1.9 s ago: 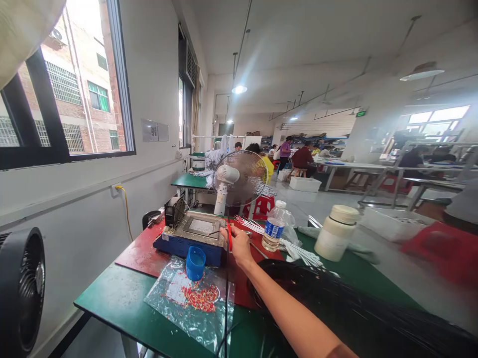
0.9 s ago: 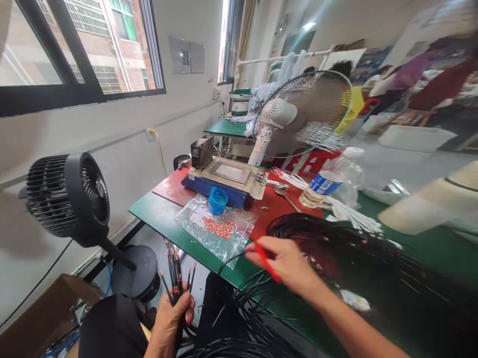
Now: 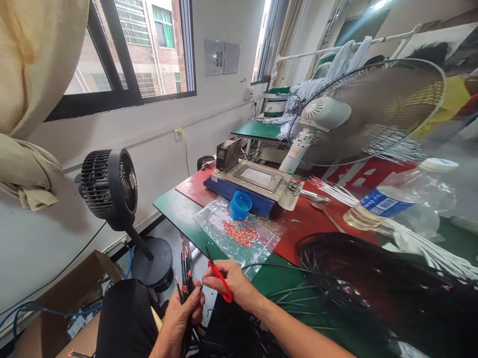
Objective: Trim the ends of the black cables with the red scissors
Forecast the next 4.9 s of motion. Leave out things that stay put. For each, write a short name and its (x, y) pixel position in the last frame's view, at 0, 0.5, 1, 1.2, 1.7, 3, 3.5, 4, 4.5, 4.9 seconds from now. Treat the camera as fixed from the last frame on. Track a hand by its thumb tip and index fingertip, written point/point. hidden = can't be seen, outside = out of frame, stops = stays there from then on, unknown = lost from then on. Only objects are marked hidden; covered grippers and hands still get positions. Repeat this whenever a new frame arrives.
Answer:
left hand: (198, 286)/(199, 284) (194, 287)/(194, 286) (199, 294)/(196, 291) (199, 291)/(200, 299) (197, 290)/(197, 294) stops
right hand: (204, 281)/(207, 284) (203, 283)/(203, 283) (202, 289)/(205, 293) (202, 290)/(206, 294) (199, 289)/(199, 290) (201, 287)/(202, 289) (201, 287)/(201, 288) (201, 287)/(204, 289) (204, 291)/(205, 293) (205, 287)/(203, 283)

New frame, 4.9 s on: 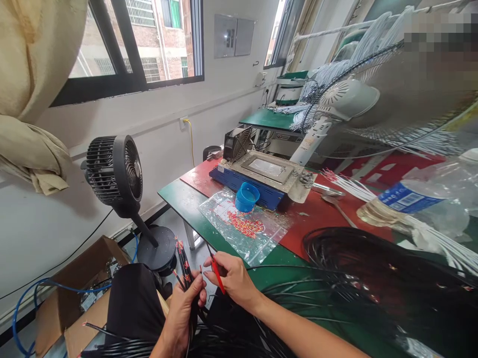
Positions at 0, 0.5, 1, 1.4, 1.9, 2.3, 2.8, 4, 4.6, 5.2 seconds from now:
red scissors: (216, 268) (217, 270) (216, 268) (216, 267) (215, 273) (218, 265) (207, 276) (220, 272) (211, 286) (212, 285)
bundle of black cables: (187, 278) (188, 279) (188, 277) (189, 279) (185, 277) (190, 278) (176, 277) (193, 281) (174, 273) (176, 274)
left hand: (201, 274)/(200, 278) (203, 278)/(201, 280) (200, 275)/(201, 282) (203, 277)/(204, 277) (198, 273)/(199, 278) (200, 277)/(202, 281) (186, 271)/(190, 279) (205, 281)/(207, 289) (187, 271)/(189, 275) (192, 271)/(192, 274)
right hand: (208, 273)/(207, 270) (210, 275)/(211, 282) (206, 279)/(204, 276) (205, 276)/(206, 276) (203, 279)/(209, 284) (206, 265)/(211, 272) (207, 276)/(210, 270) (207, 276)/(213, 281) (201, 292)/(217, 294) (205, 290)/(222, 296)

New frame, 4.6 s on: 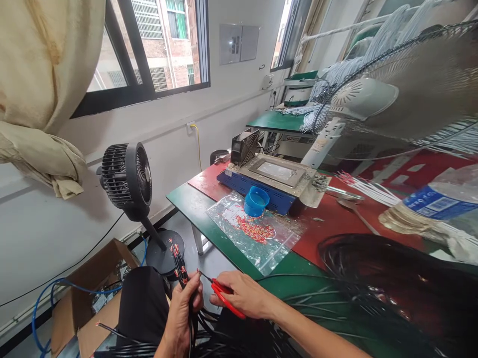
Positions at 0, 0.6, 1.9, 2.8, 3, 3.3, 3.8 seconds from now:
red scissors: (220, 291) (221, 291) (224, 281) (226, 285) (226, 285) (225, 282) (225, 277)
bundle of black cables: (183, 276) (185, 278) (195, 284) (199, 288) (200, 288) (197, 287) (195, 283)
left hand: (196, 275)/(198, 279) (201, 275)/(201, 279) (209, 285)/(212, 296) (214, 297)/(214, 301) (215, 300)/(215, 304) (211, 294)/(212, 298) (209, 288)/(210, 291)
right hand: (211, 297)/(227, 300) (215, 296)/(232, 303) (213, 281)/(221, 296) (216, 289)/(225, 302) (216, 292)/(225, 302) (217, 286)/(225, 300) (214, 283)/(223, 293)

